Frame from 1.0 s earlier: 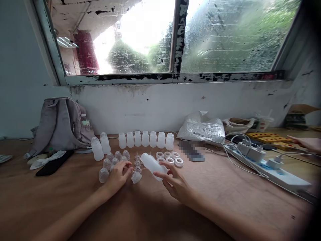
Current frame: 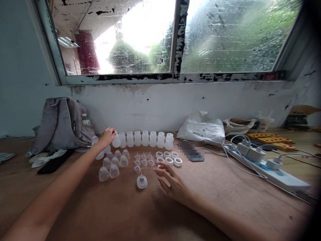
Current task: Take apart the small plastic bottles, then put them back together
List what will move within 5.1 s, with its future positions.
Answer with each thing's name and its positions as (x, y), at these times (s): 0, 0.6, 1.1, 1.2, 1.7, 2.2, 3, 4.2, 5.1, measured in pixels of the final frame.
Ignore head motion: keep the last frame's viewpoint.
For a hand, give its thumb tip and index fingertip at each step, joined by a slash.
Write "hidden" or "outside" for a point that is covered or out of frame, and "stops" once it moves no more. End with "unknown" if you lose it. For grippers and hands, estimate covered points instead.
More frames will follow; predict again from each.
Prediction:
white screw ring: (142, 182) (142, 182) (142, 183) (142, 182) (145, 186) (144, 188) (151, 188) (171, 169) (170, 169)
clear bottle nipple: (142, 178) (142, 178) (142, 178) (141, 179) (141, 185) (141, 187) (141, 181) (145, 169) (144, 168)
left hand: (116, 133)/(115, 134) (116, 136)/(115, 137) (142, 173)/(141, 169) (144, 183)/(144, 177) (139, 183)/(142, 184) (139, 182)/(143, 184) (141, 182)/(143, 177) (147, 169)/(145, 164) (107, 128)/(102, 130)
right hand: (161, 179)/(154, 172) (161, 179)/(153, 173) (158, 183)/(152, 180) (155, 184)/(150, 182) (142, 192)/(143, 183) (143, 194)/(144, 184) (156, 194)/(153, 183) (172, 171)/(174, 168) (174, 168)/(174, 160)

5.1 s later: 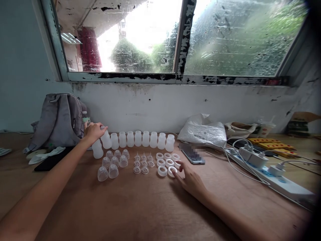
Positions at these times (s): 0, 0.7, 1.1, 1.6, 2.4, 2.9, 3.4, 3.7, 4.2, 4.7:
frosted plastic bottle body: (106, 141) (157, 187) (157, 200) (160, 199) (182, 178) (169, 173) (168, 178) (165, 182) (164, 189) (159, 174)
clear dome cap: (102, 129) (135, 183) (137, 201) (137, 201) (115, 181) (128, 166) (124, 169) stops
white screw ring: (104, 133) (142, 184) (141, 201) (143, 200) (163, 173) (156, 166) (154, 171) (150, 174) hidden hidden
clear bottle nipple: hidden (137, 183) (137, 201) (138, 201) (157, 173) (152, 164) (150, 169) (146, 172) hidden hidden
left hand: (108, 127)/(103, 128) (141, 184)/(140, 178) (146, 216)/(143, 193) (147, 217)/(141, 196) (123, 188)/(120, 176) (129, 169)/(128, 162) (127, 171)/(127, 163) (137, 178)/(145, 165) (146, 184)/(149, 180) (144, 176)/(145, 169)
right hand: (175, 171)/(176, 163) (154, 183)/(153, 181) (156, 213)/(152, 193) (159, 208)/(154, 194) (172, 175)/(170, 174) (165, 170)/(165, 170) (163, 175)/(163, 173) (160, 177)/(160, 180) (161, 194)/(157, 186) (166, 169)/(159, 171)

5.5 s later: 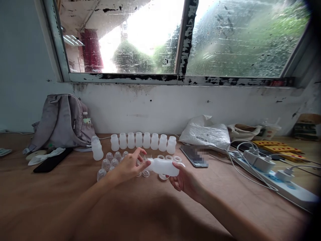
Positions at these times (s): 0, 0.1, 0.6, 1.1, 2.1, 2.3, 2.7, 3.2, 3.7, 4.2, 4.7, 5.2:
frosted plastic bottle body: (166, 167) (167, 165) (167, 162) (165, 165) (110, 140) (106, 143) (108, 147) (107, 147) stops
white screw ring: (150, 165) (151, 162) (143, 168) (147, 183) (147, 183) (147, 183) (147, 183) (147, 183) (145, 184) (143, 188) (144, 191) (144, 193)
clear bottle nipple: (146, 163) (146, 160) (142, 162) (147, 179) (147, 180) (147, 180) (147, 180) (147, 180) (145, 181) (145, 186) (149, 183) (154, 173)
left hand: (149, 163)/(147, 157) (147, 161)/(145, 156) (141, 155)/(143, 155) (152, 168)/(149, 170) (112, 131)/(109, 132) (109, 135)/(105, 136) (109, 138)/(107, 139) (110, 138)/(107, 138) (146, 190)/(143, 179) (145, 195)/(142, 187) (144, 194)/(141, 190) (146, 196)/(142, 190)
right hand: (173, 161)/(166, 165) (174, 160)/(168, 163) (174, 162)/(170, 159) (172, 168)/(171, 163) (165, 180)/(164, 165) (164, 181)/(162, 167) (164, 182)/(161, 168) (162, 183)/(159, 174) (148, 183)/(146, 179) (151, 189)/(145, 187) (155, 184)/(150, 180) (154, 172)/(153, 171)

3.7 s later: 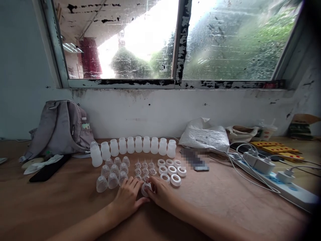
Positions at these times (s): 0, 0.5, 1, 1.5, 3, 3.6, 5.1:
frosted plastic bottle body: (96, 157) (96, 157) (96, 157) (96, 157) (96, 157) (96, 157) (162, 187)
white screw ring: (146, 190) (144, 194) (145, 198) (146, 200) (184, 181) hidden (188, 182)
clear bottle nipple: (147, 187) (146, 193) (151, 189) (155, 179) stops
clear dome cap: (94, 145) (94, 145) (94, 145) (94, 145) (94, 145) (94, 145) (140, 198)
white screw ring: (95, 149) (95, 149) (95, 149) (95, 149) (95, 149) (95, 149) (147, 195)
left hand: (148, 197)/(145, 185) (147, 202)/(144, 193) (146, 201)/(143, 197) (148, 204)/(143, 197) (145, 199)/(147, 193) (138, 176)/(138, 174) (143, 206)/(142, 200)
right hand: (149, 189)/(147, 185) (153, 196)/(147, 193) (157, 190)/(152, 186) (155, 178)/(154, 176) (188, 184)/(187, 184) (173, 171)/(173, 172) (163, 172)/(164, 180)

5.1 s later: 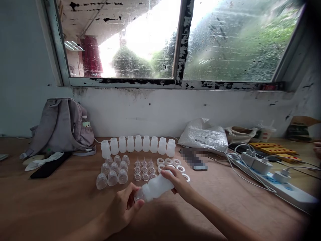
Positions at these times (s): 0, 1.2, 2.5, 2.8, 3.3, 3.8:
frosted plastic bottle body: (160, 185) (158, 187) (169, 170) (167, 172) (162, 177) (161, 181)
clear dome cap: (139, 195) (137, 199) (94, 172) stops
white screw ring: (145, 193) (144, 195) (156, 172) (154, 173) hidden hidden
clear bottle nipple: (140, 195) (139, 197) (152, 173) (149, 174) hidden hidden
left hand: (142, 203)/(141, 198) (148, 200)/(137, 194) (93, 177)/(100, 166) (93, 172)/(101, 161) (151, 183)/(151, 174) (151, 194)/(152, 190)
right hand: (161, 170)/(163, 178) (159, 172)/(160, 179) (172, 159)/(171, 165) (170, 161)/(168, 166) (165, 166)/(165, 172) (165, 177)/(164, 173)

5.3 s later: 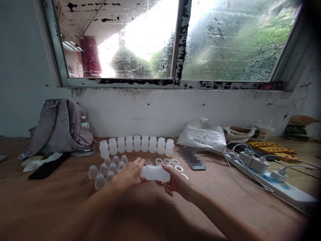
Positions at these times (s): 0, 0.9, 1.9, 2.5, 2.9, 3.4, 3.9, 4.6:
frosted plastic bottle body: (155, 173) (164, 165) (155, 167) (94, 146) (93, 155) stops
white screw ring: hidden (148, 162) (146, 187) (146, 187) (146, 187) (146, 187) (144, 187) (149, 186)
clear bottle nipple: hidden (143, 161) (146, 184) (146, 184) (146, 184) (146, 184) (144, 182) (148, 184)
left hand: (146, 179)/(147, 168) (142, 158)/(140, 162) (150, 161)/(145, 156) (97, 142)/(94, 140) (95, 151)/(92, 149) (98, 149)/(95, 147) (145, 182)/(143, 176) (147, 179)/(147, 184)
right hand: (164, 164)/(160, 172) (171, 159)/(165, 165) (165, 165)/(157, 170) (161, 168)/(158, 169) (157, 175)/(154, 176) (153, 182)/(151, 179) (150, 193)/(146, 184) (149, 192)/(148, 181)

